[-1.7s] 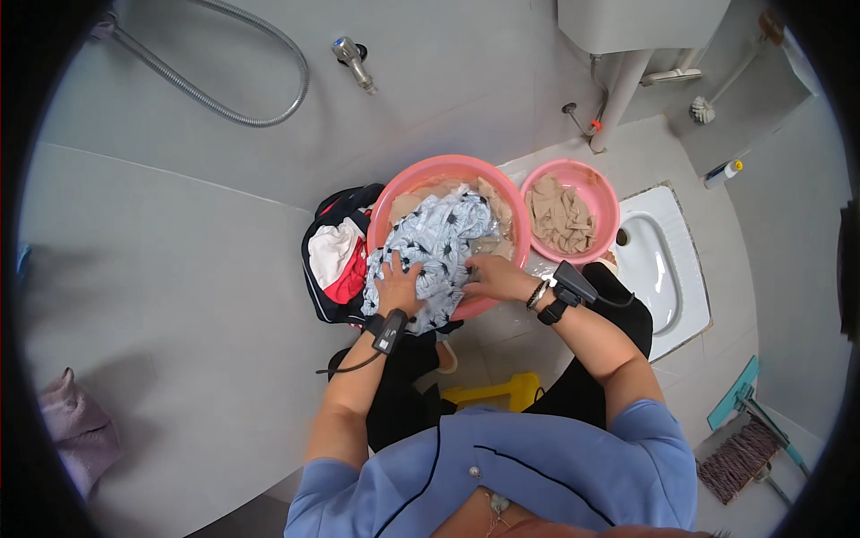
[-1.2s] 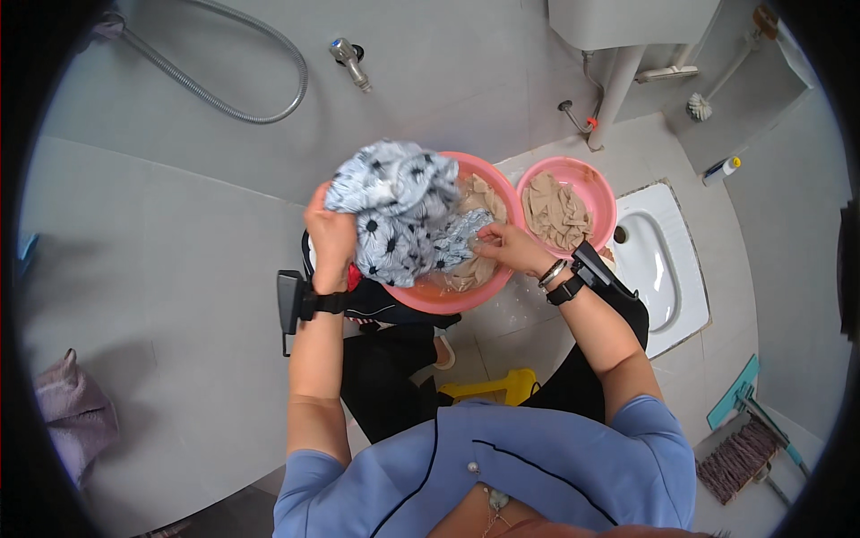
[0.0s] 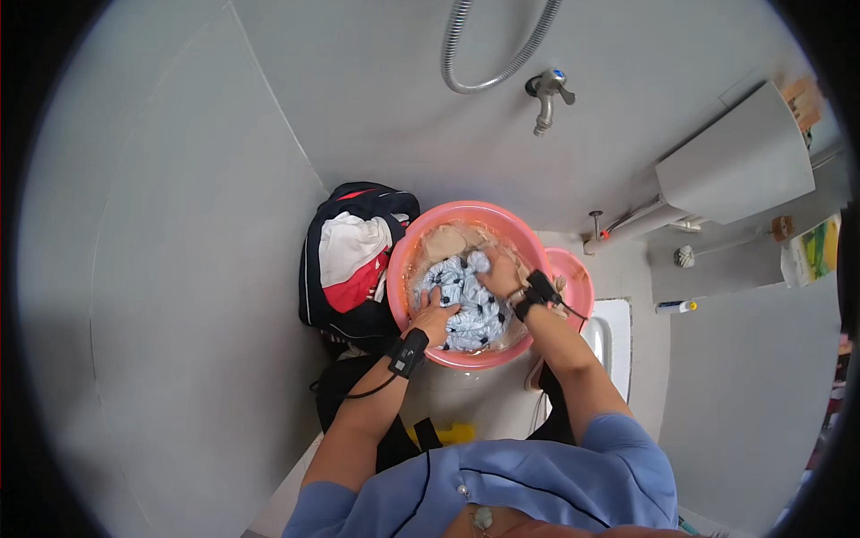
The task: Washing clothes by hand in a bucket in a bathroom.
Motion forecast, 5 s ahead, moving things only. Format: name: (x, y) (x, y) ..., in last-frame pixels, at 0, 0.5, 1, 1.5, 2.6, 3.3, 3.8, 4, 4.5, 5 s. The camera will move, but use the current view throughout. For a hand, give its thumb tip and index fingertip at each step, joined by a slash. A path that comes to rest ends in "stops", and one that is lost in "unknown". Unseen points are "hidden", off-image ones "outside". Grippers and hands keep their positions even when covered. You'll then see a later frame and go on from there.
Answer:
light blue garment with black flower print: (460, 299) (462, 292) (460, 291) (468, 289) (509, 269) (475, 285) (468, 304) (468, 297) (473, 295) (477, 309)
left hand: (440, 329)/(458, 303) (440, 331)/(447, 321) (442, 320)/(426, 272) (447, 321)/(445, 301) (481, 286)/(478, 262) (458, 326)/(453, 274) (446, 314)/(450, 299) (448, 316)/(449, 290) (452, 311)/(454, 300) (468, 338)/(462, 319)
right hand: (479, 274)/(481, 250) (455, 313)/(459, 310) (471, 296)/(475, 295) (460, 283)/(465, 283) (561, 236)/(542, 241) (476, 306)/(480, 295) (462, 274)/(468, 266) (479, 258)/(484, 247) (473, 284)/(474, 276) (470, 283)/(471, 268)

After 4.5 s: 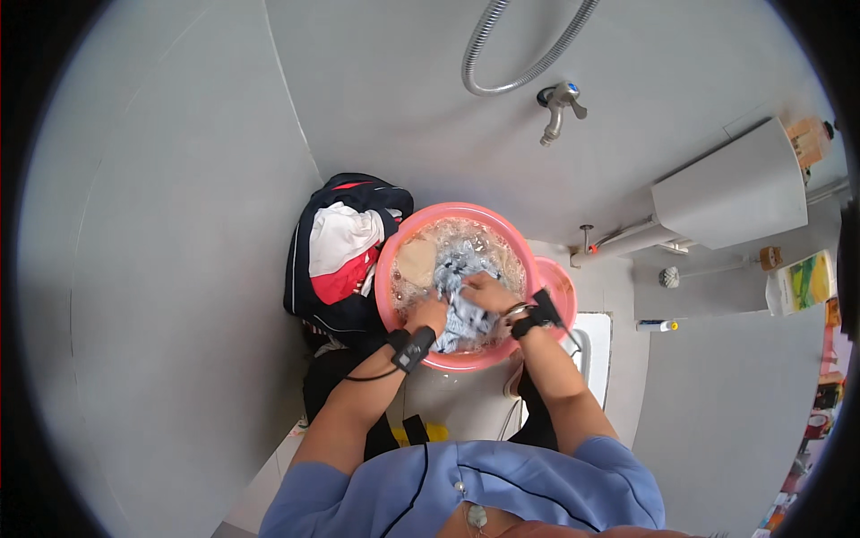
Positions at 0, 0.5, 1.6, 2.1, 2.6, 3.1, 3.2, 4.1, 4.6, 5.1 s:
light blue garment with black flower print: (461, 299) (464, 313) (453, 294) (454, 309) (461, 312) (463, 302) (461, 305) (488, 296) (517, 279) (459, 304)
left hand: (438, 313)/(441, 302) (453, 341)/(448, 321) (435, 320)/(435, 316) (430, 321)/(431, 314) (438, 329)/(435, 282) (437, 317)/(439, 312) (431, 319)/(433, 313) (471, 300)/(461, 240) (488, 301)/(474, 229) (439, 305)/(433, 293)
right hand: (462, 287)/(463, 280) (459, 286)/(461, 271) (443, 307)/(448, 300) (444, 281)/(459, 250) (471, 342)/(470, 322) (474, 269)/(485, 261) (471, 279)/(480, 265) (537, 248)/(518, 247) (599, 229)/(569, 214) (445, 312)/(453, 292)

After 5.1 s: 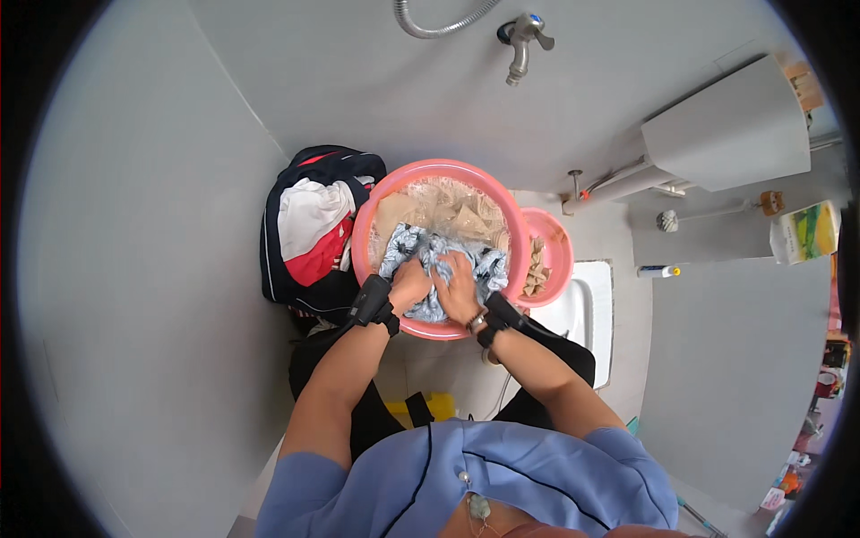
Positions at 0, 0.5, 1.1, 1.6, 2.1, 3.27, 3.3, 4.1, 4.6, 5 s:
light blue garment with black flower print: (443, 269) (441, 272) (436, 272) (439, 271) (450, 271) (453, 272) (450, 273) (446, 273) (470, 249) (508, 242)
left hand: (424, 272)/(416, 260) (430, 259)/(428, 256) (438, 264)/(428, 264) (434, 259)/(429, 260) (409, 247)/(425, 246) (421, 249)/(430, 257) (423, 250)/(430, 257) (424, 262)/(409, 252) (432, 219)/(441, 215) (428, 237)/(439, 185)
right hand: (429, 278)/(435, 257) (460, 240)/(469, 221) (455, 230)/(467, 226) (441, 256)/(450, 242) (423, 278)/(433, 252) (421, 257)/(433, 244) (428, 253)/(439, 239) (434, 261)/(429, 243) (509, 193)/(486, 192) (614, 153)/(571, 139)

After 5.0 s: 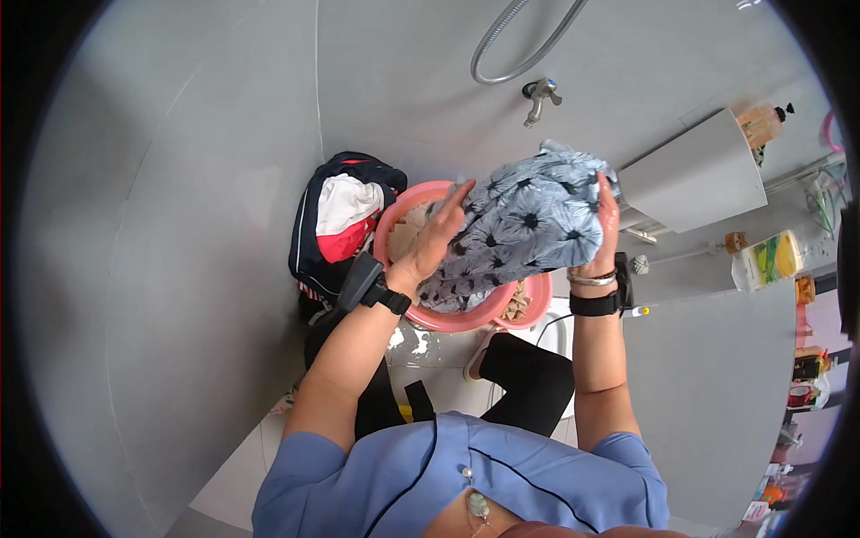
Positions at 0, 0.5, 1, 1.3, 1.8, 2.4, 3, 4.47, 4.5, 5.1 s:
light blue garment with black flower print: (524, 226) (468, 254) (454, 275) (448, 280) (448, 277) (450, 283) (430, 283) (424, 282) (426, 280) (453, 277)
left hand: (468, 214)/(473, 187) (441, 233)/(458, 230) (443, 272)/(433, 250) (425, 293)/(436, 264) (430, 244)/(431, 245) (438, 257)/(435, 253) (434, 260)/(421, 248) (428, 250)/(416, 247) (421, 244)/(415, 243) (434, 239)/(436, 240)
right hand: (599, 169)/(572, 159) (492, 268)/(498, 248) (464, 257)/(475, 235) (448, 287)/(444, 259) (449, 266)/(458, 248) (451, 253)/(460, 248) (442, 264)/(452, 250) (443, 266)/(446, 247) (439, 266)/(443, 247) (466, 231)/(471, 228)

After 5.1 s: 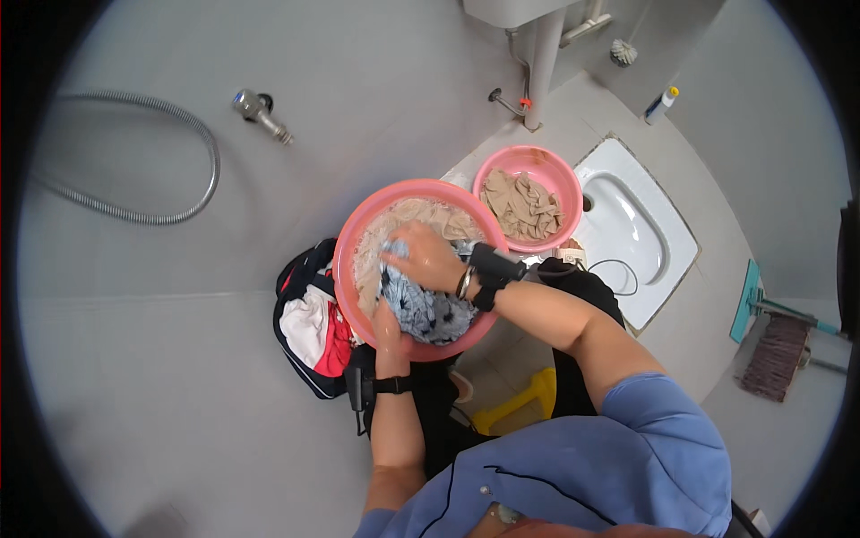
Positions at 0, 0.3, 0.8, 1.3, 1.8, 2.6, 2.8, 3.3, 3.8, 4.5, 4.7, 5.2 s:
light blue garment with black flower print: (427, 296) (420, 281) (406, 289) (404, 270) (421, 286) (407, 285) (422, 290) (418, 296) (418, 315) (394, 361) (418, 341) (436, 345)
left hand: (381, 282)/(391, 270) (411, 288)/(369, 267) (368, 303)/(358, 272) (348, 308)/(349, 275) (385, 324)/(377, 302) (356, 308)/(353, 299) (410, 321)/(404, 315) (405, 302)/(406, 295) (390, 377)/(387, 349) (344, 460)/(333, 416) (395, 409)/(363, 368) (450, 409)/(452, 390)
right hand: (387, 257)/(391, 245) (414, 223)/(403, 231) (429, 236)/(421, 222) (435, 203)/(423, 206) (485, 260)/(479, 250) (463, 246)/(466, 229) (492, 281)/(487, 264) (456, 284)/(452, 273) (463, 346)/(462, 341) (437, 327)/(417, 312) (430, 343)/(417, 334) (437, 305)/(434, 303)

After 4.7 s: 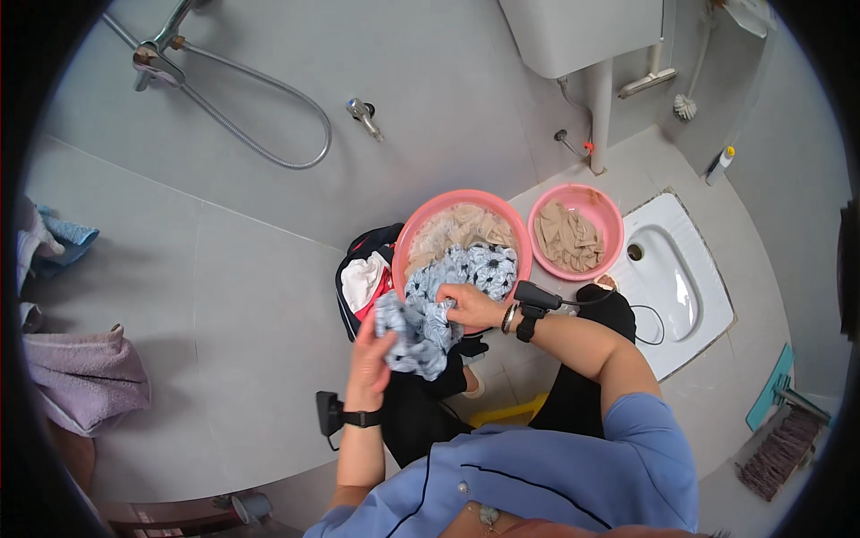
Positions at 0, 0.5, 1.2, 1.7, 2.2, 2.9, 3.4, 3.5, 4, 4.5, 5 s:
light blue garment with black flower print: (437, 303) (452, 315) (411, 287) (442, 291) (420, 292) (404, 264) (465, 278) (465, 279) (464, 280) (465, 284) (453, 288)
left hand: (397, 338)/(388, 305) (444, 369)/(452, 355) (334, 299)/(328, 284) (389, 340)/(391, 330) (344, 318)/(346, 306) (300, 269)/(307, 256) (440, 297)/(429, 283) (446, 295)/(431, 277) (438, 298)/(431, 287) (462, 298)/(456, 293) (472, 308)/(462, 311)
right hand: (448, 313)/(441, 303) (462, 286)/(462, 285) (473, 219)/(477, 228) (499, 294)/(507, 287) (474, 242)/(478, 246) (478, 210)/(479, 216) (518, 251)/(528, 249) (515, 251)/(526, 247) (524, 235)/(525, 237) (537, 292)/(539, 286) (492, 229)/(493, 228)

